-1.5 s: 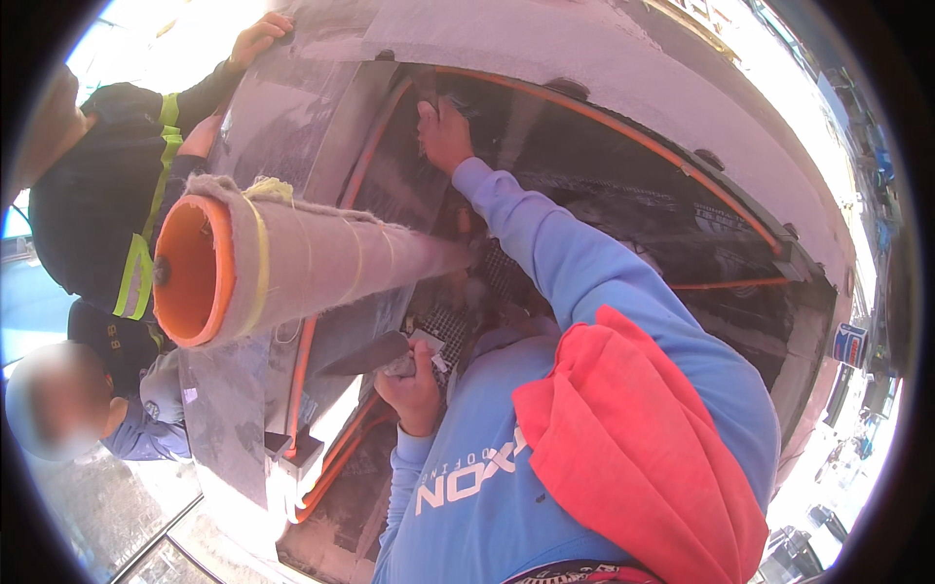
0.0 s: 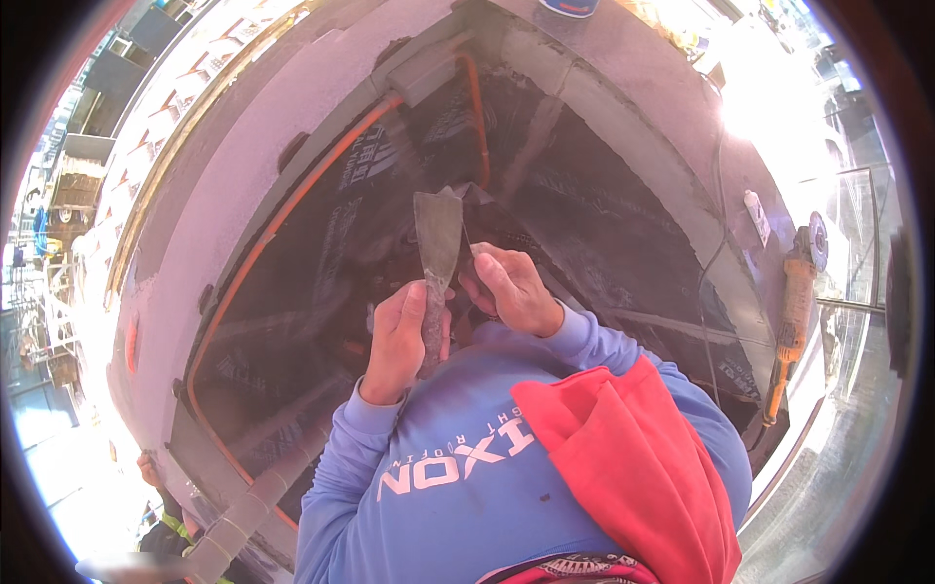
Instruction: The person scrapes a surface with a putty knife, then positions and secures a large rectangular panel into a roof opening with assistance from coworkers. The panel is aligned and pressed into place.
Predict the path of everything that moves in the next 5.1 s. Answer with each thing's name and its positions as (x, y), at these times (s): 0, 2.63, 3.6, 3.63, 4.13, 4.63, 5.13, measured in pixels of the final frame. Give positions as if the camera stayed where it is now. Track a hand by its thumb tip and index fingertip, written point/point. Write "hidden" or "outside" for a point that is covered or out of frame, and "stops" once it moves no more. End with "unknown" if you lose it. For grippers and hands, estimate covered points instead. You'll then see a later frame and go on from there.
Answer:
narrow putty knife: (469, 248) (218, 426) (226, 384) (228, 386) (294, 429) (360, 472) (329, 367)
wide putty knife: (437, 263) (368, 502) (348, 489) (346, 486) (340, 502) outside hidden
left hand: (405, 279)/(441, 291) (360, 468)/(356, 471) (353, 482)/(349, 487) (352, 479)/(348, 485) (355, 500)/(347, 499) outside (253, 535)/(241, 546)
right hand: (479, 264)/(452, 283) (236, 432)/(226, 417) (232, 399)/(234, 380) (243, 400)/(244, 381) (317, 446)/(310, 438) (374, 493)/(350, 472) (342, 386)/(332, 349)

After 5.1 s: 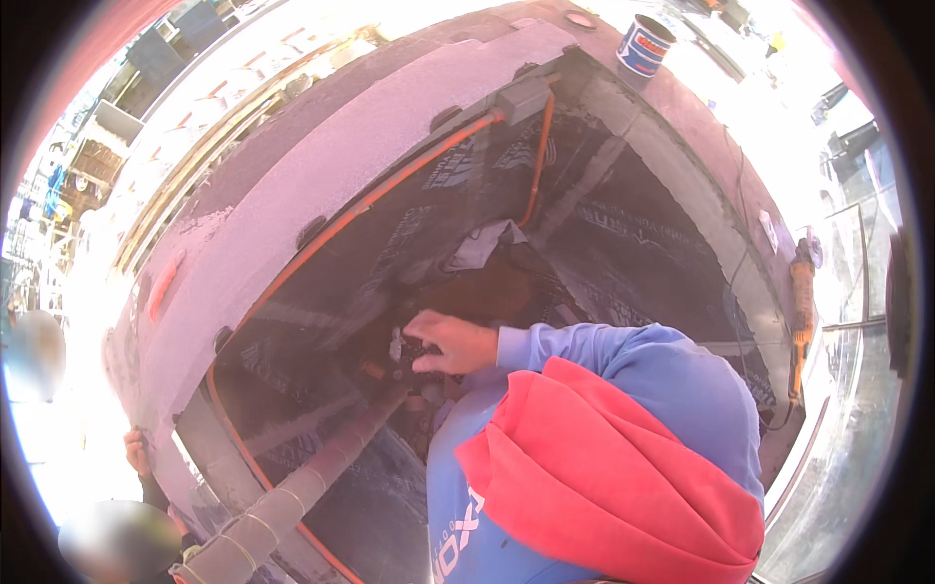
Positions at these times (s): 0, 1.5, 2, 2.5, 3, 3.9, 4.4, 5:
long rectangular stone panel: (343, 168) (437, 121) (432, 135) (455, 143) (439, 141) (432, 168) (377, 206) (498, 193)
left hand: (264, 544)/(244, 555) (353, 177)/(353, 145) (356, 181)/(357, 148) (362, 196)/(369, 160) (361, 192)/(374, 152) (378, 202)/(390, 167) (406, 203)/(404, 180) (383, 213)/(392, 190)
right hand: (422, 367)/(411, 330) (481, 122)/(465, 118) (476, 109)/(459, 104) (501, 127)/(485, 114) (518, 112)/(499, 97) (551, 117)/(522, 105) (566, 128)/(537, 115) (545, 151)/(525, 140)

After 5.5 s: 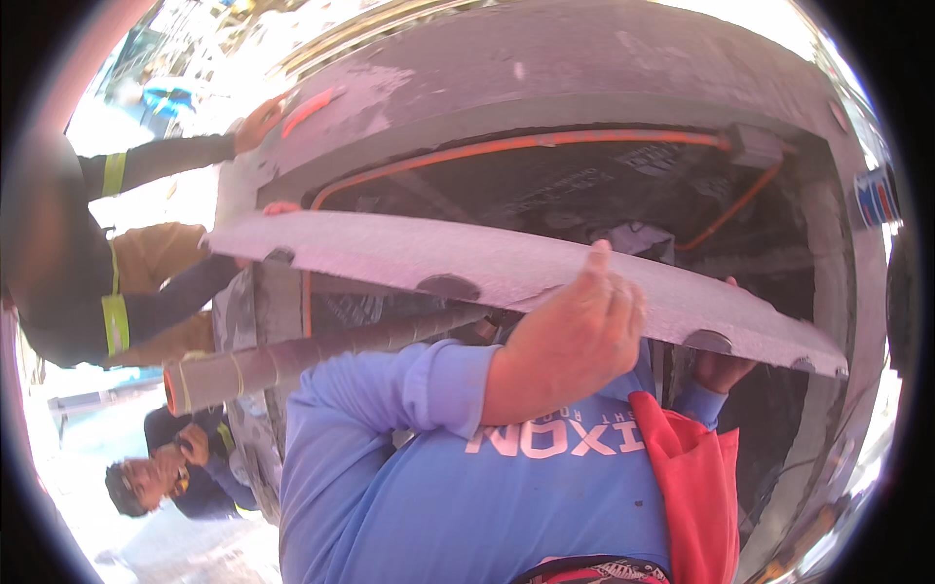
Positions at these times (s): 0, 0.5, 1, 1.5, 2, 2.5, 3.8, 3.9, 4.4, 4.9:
long rectangular stone panel: (526, 269) (546, 287) (539, 268) (536, 237) (612, 220) (677, 236) (669, 223) stops
left hand: (600, 321)/(615, 288) (609, 325)/(619, 293) (600, 308)/(611, 282) (588, 268)/(596, 243) (582, 238)/(590, 219) (567, 244)/(576, 223) (550, 219)/(560, 197) (551, 218)/(559, 196) (557, 216)/(560, 196) (560, 212)/(559, 193)
right hand: (756, 326)/(748, 289) (773, 329)/(758, 291) (766, 308)/(750, 279) (765, 278)/(738, 241) (756, 247)/(729, 217) (733, 241)/(706, 215) (722, 213)/(687, 207) stops

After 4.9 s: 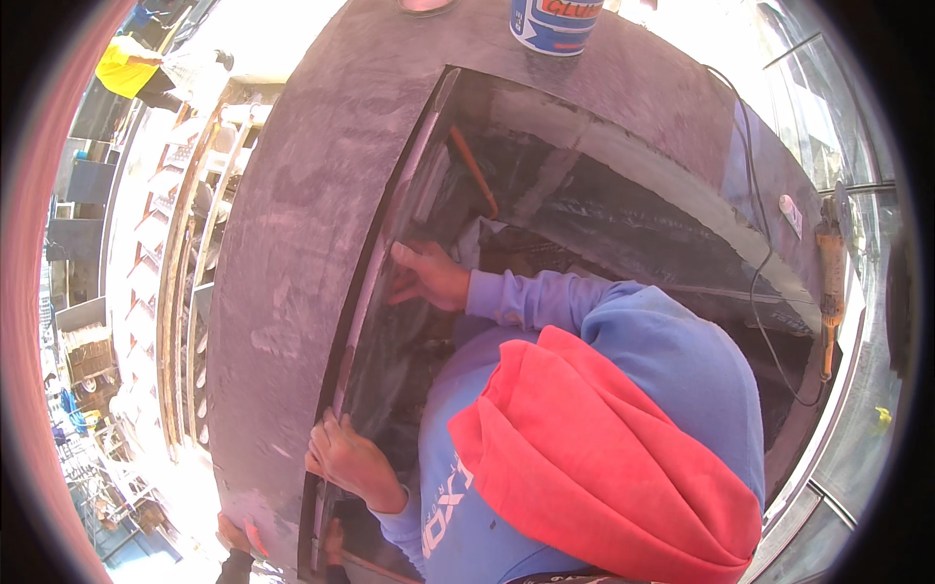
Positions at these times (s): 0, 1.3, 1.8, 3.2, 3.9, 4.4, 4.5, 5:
long rectangular stone panel: (387, 314) (365, 370) (362, 366) (372, 307) (378, 312) (377, 318) stops
left hand: (344, 422)/(329, 416) (353, 457)/(353, 424) (317, 460)/(344, 419) (352, 417)/(300, 459) (345, 425)/(299, 452) (330, 437)/(296, 442) (340, 429)/(295, 446) (317, 450)/(302, 444)
right hand: (389, 243)/(392, 253) (414, 215)/(395, 236) (414, 210)/(410, 231) (387, 239)/(391, 254) (385, 240)/(390, 261) (386, 237)/(384, 259) (385, 237)/(383, 260) (382, 254)/(378, 261)

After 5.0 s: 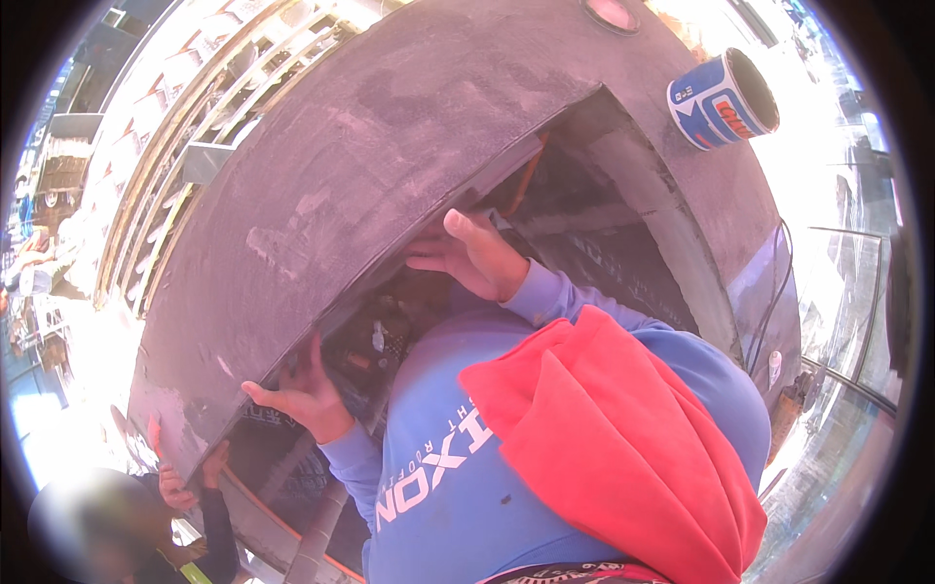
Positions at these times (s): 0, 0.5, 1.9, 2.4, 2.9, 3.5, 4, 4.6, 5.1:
long rectangular stone panel: (383, 269) (380, 277) (280, 374) (331, 319) (379, 275) (374, 270) (377, 279) (392, 278) (383, 271)
left hand: (263, 377)/(244, 360) (245, 387)/(260, 347) (270, 351)/(290, 332) (272, 360)/(281, 337) (243, 384)/(275, 338) (240, 380)/(276, 338) (249, 384)/(275, 339) (246, 396)/(273, 346) (241, 387)/(277, 341)
right hand: (442, 214)/(416, 212) (416, 201)/(411, 205) (450, 162)/(433, 172) (460, 173)/(427, 177) (409, 207)/(427, 205) (413, 199)/(426, 200) (425, 196)/(432, 194) (420, 206)/(421, 206) (413, 204)/(420, 200)

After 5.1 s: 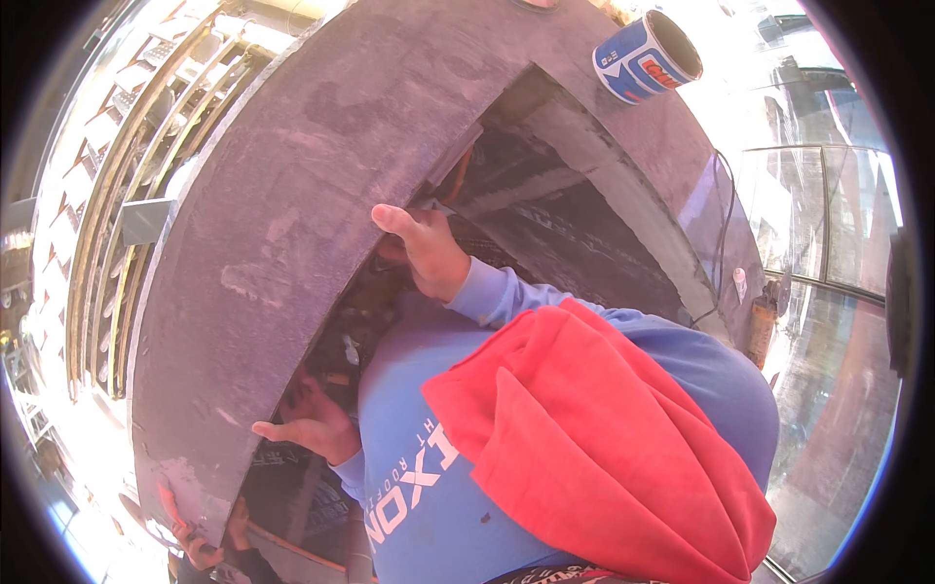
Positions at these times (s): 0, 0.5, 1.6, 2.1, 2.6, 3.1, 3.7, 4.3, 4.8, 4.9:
long rectangular stone panel: (358, 277) (363, 277) (348, 313) (343, 313) (342, 312) (342, 313) (343, 311) (340, 313) (348, 301) (349, 299)
left hand: (246, 430)/(266, 374) (251, 426)/(262, 375) (276, 406)/(276, 370) (270, 408)/(274, 372) (272, 407)/(275, 369) (267, 414)/(271, 374) (267, 413)/(272, 374) (265, 417)/(269, 376) (259, 426)/(264, 378) (257, 426)/(262, 376)
right hand: (378, 206)/(378, 202) (385, 202)/(384, 193) (401, 197)/(387, 193) (397, 196)/(383, 193) (395, 198)/(386, 192) (397, 196)/(383, 195) (397, 195)/(385, 196) (393, 201)/(381, 198) (390, 193)/(381, 197) (390, 193)/(381, 197)

